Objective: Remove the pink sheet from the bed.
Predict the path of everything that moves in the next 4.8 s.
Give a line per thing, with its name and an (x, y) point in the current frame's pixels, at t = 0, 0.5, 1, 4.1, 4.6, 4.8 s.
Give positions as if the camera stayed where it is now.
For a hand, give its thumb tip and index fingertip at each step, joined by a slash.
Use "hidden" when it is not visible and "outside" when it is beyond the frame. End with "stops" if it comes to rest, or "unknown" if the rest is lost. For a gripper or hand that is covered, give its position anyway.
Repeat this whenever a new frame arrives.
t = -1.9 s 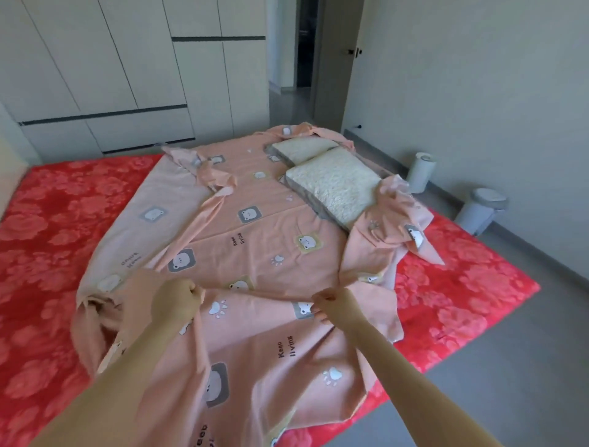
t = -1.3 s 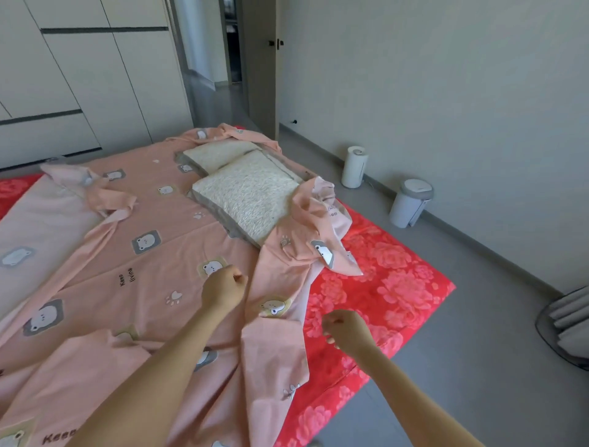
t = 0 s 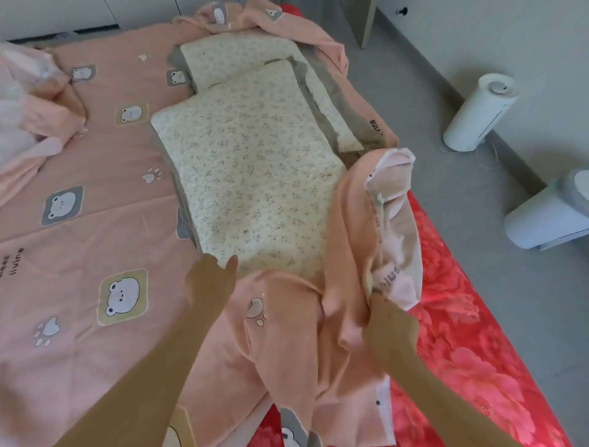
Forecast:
pink bear-print sheet: (120, 249) (144, 247) (144, 247) (32, 194) outside outside
white pillow with grey trim: (253, 170) (261, 198) (236, 231) (403, 385) stops
left hand: (232, 253)/(212, 260) (236, 252)/(228, 260) (209, 217)/(203, 205) outside outside outside
right hand: (372, 314)/(370, 294) (312, 280)/(337, 241) (242, 201)/(262, 217) outside outside outside

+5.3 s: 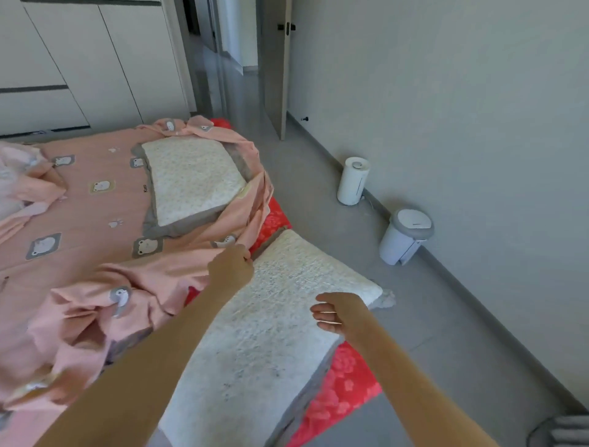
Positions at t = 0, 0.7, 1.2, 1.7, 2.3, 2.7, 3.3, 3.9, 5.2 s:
pink bear-print sheet: (78, 240) (78, 240) (78, 240) (78, 240) (78, 240) (78, 240) (135, 141) (111, 100) (149, 104)
white pillow with grey trim: (191, 180) (191, 180) (191, 180) (191, 180) (191, 180) (191, 180) (190, 163) (134, 131) (109, 96)
left hand: (244, 258)/(248, 262) (370, 211)/(366, 216) (374, 169)/(371, 174) (319, 132)/(316, 138) (248, 125)/(246, 132) (234, 148)/(222, 150) (201, 142)/(196, 136) (131, 99)/(132, 101) (214, 122)/(213, 127)
right hand: (320, 297)/(316, 301) (483, 232)/(484, 233) (439, 157)/(440, 158) (361, 109)/(362, 111) (290, 106)/(280, 106) (238, 122)/(229, 126) (218, 128)/(217, 129) (129, 82)/(131, 91) (206, 97)/(207, 101)

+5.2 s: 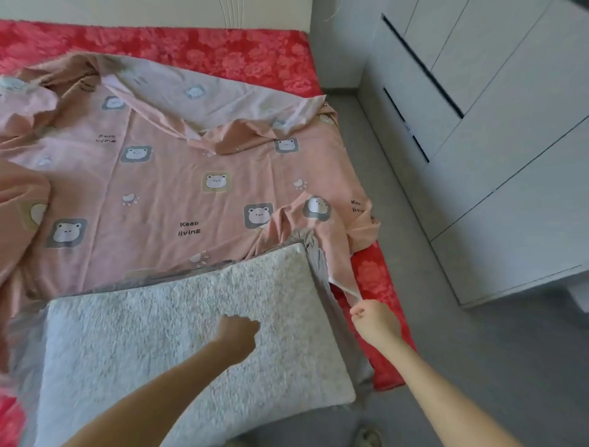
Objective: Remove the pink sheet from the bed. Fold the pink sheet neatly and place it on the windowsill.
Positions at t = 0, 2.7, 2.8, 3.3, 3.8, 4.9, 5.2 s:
pink bear-print sheet: (166, 180) outside outside (284, 10) (250, 61) (257, 13) outside
left hand: (251, 330)/(253, 326) outside outside outside/(269, 3) (278, 61)/(283, 67) outside outside
right hand: (361, 316)/(346, 318) outside outside (303, 25)/(304, 26) (276, 89)/(281, 85) (230, 2)/outside outside

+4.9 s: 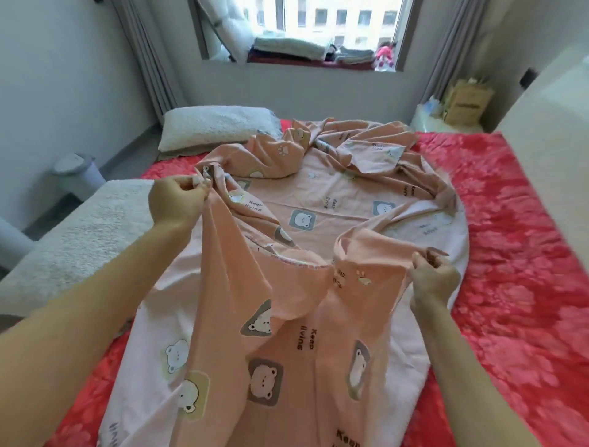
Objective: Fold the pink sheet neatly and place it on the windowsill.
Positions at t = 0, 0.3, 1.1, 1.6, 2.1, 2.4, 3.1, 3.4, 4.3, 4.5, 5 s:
pink bear-print sheet: (308, 258) (349, 289) outside outside outside outside outside outside hidden hidden hidden
left hand: (211, 174)/(213, 184) (381, 148)/(374, 174) unknown
right hand: (414, 251)/(414, 249) (542, 231)/(536, 243) unknown

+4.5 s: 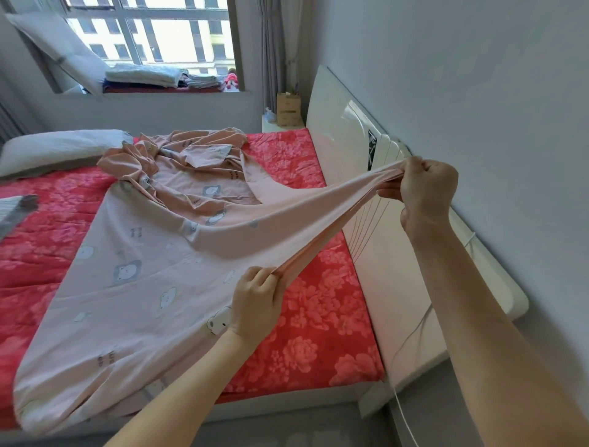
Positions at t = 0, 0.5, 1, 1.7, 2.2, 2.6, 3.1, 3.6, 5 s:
pink bear-print sheet: (189, 244) (184, 249) (176, 248) (172, 246) (146, 248) (127, 251) (122, 252) (125, 230) (108, 284)
left hand: (283, 273)/(280, 280) (258, 303)/(253, 309) (251, 290)/(239, 287) (264, 284)/(259, 281) (216, 294)/(213, 300) (139, 311)/(140, 312) (148, 353)/(142, 349) (75, 332)/(64, 337) outside
right hand: (409, 159)/(391, 175) (407, 152)/(390, 167) (408, 207)/(398, 211) (269, 285)/(281, 243) (258, 261)/(258, 264) (232, 238)/(231, 239) (240, 209)/(236, 211) (288, 187)/(282, 186) (321, 351)/(314, 347)

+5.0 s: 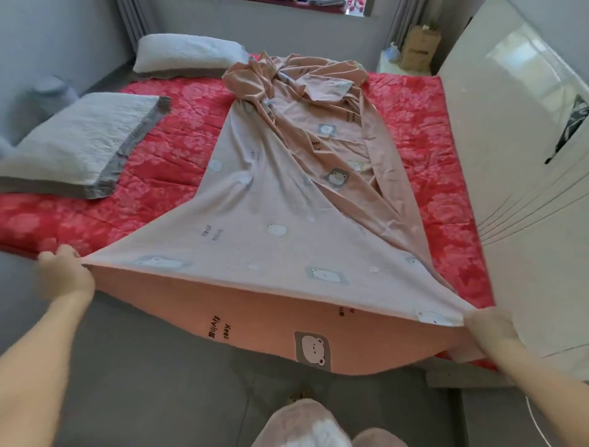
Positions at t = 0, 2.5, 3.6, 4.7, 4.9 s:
pink bear-print sheet: (299, 207) (250, 222) (302, 166) (329, 149) (333, 147)
left hand: (76, 274)/(78, 268) (7, 311)/(7, 312) (256, 180)/(263, 182) (313, 186)/(313, 186) (330, 166)/(328, 167)
right hand: (493, 335)/(482, 327) (396, 385)/(395, 387) (363, 230)/(365, 232) (398, 205)/(402, 209) (392, 207)/(404, 211)

